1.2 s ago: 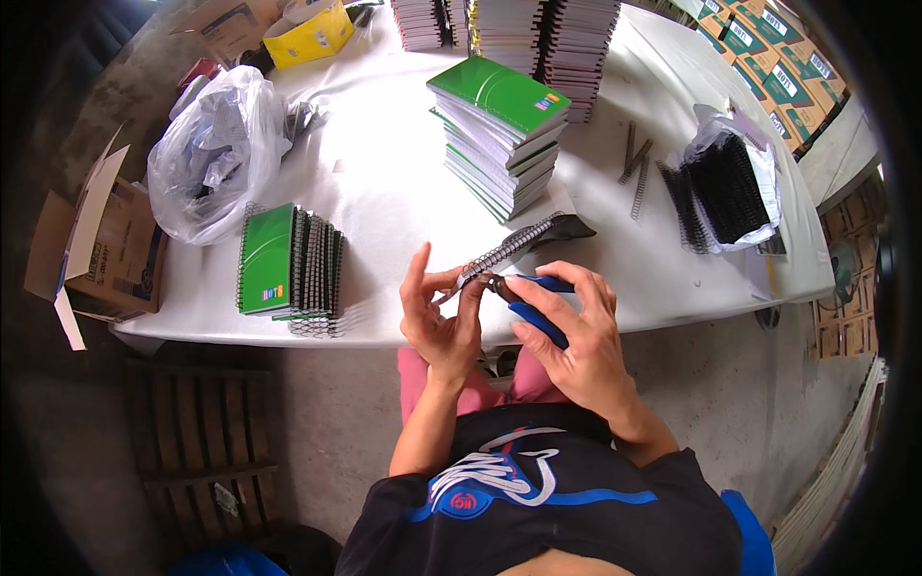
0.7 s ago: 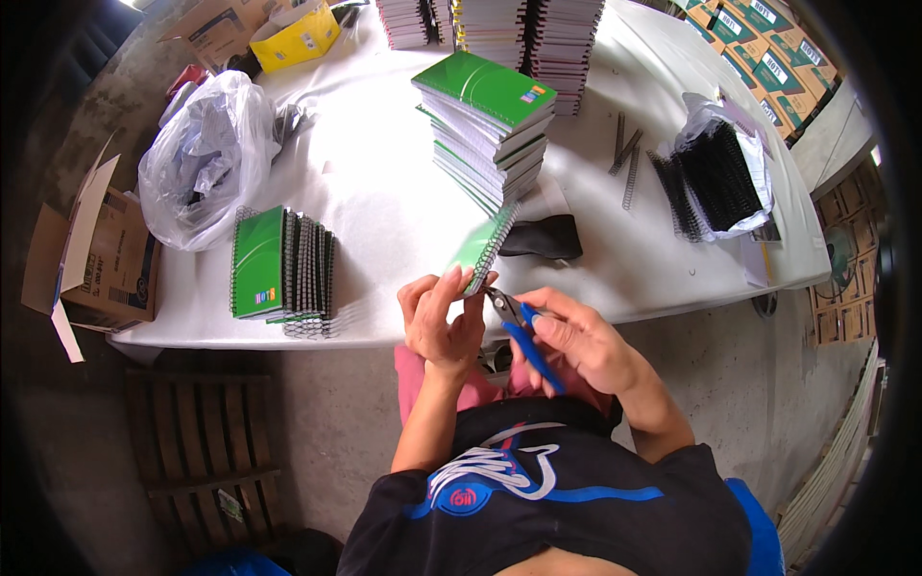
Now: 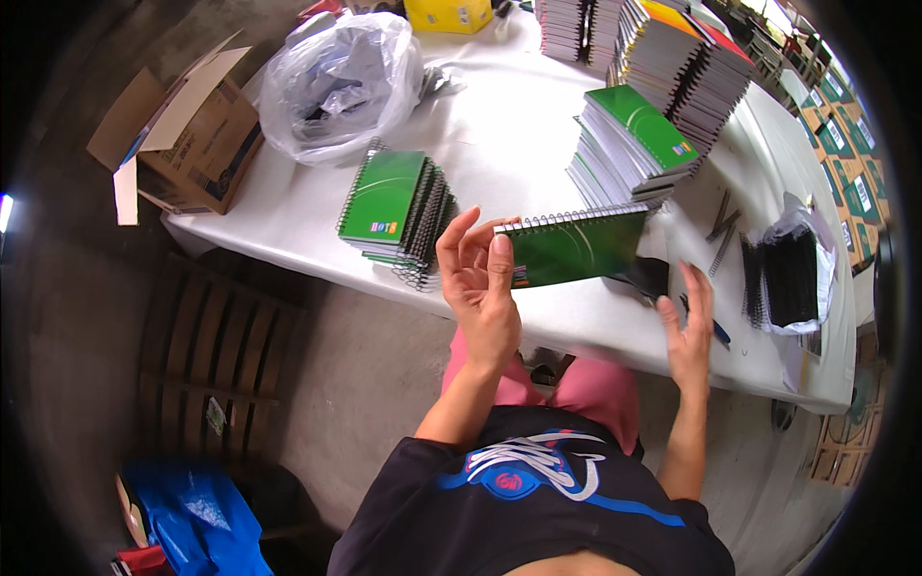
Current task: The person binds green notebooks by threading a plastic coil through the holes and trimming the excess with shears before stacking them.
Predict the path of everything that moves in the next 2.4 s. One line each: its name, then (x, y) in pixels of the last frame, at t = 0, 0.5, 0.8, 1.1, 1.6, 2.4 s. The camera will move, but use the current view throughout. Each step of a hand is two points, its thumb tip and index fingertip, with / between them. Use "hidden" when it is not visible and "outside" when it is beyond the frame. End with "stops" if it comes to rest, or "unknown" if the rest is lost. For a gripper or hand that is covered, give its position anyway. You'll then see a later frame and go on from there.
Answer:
green spiral-bound notebook: (572, 246) (359, 274) (370, 190) (376, 201) (387, 194) (387, 194)
green unbound notebook: (641, 125) (641, 125) (641, 125) (641, 125) (641, 125) (592, 245)
left hand: (498, 243)/(468, 212) (333, 255)/(299, 238) (307, 214)/(285, 200) (360, 213)/(344, 202) (287, 233)/(263, 225) (551, 236)/(567, 220)
right hand: (662, 302)/(675, 266) (374, 302)/(321, 181) (361, 154)/(368, 115) (382, 168)/(388, 149) (625, 104)/(657, 81) (666, 264)/(688, 231)

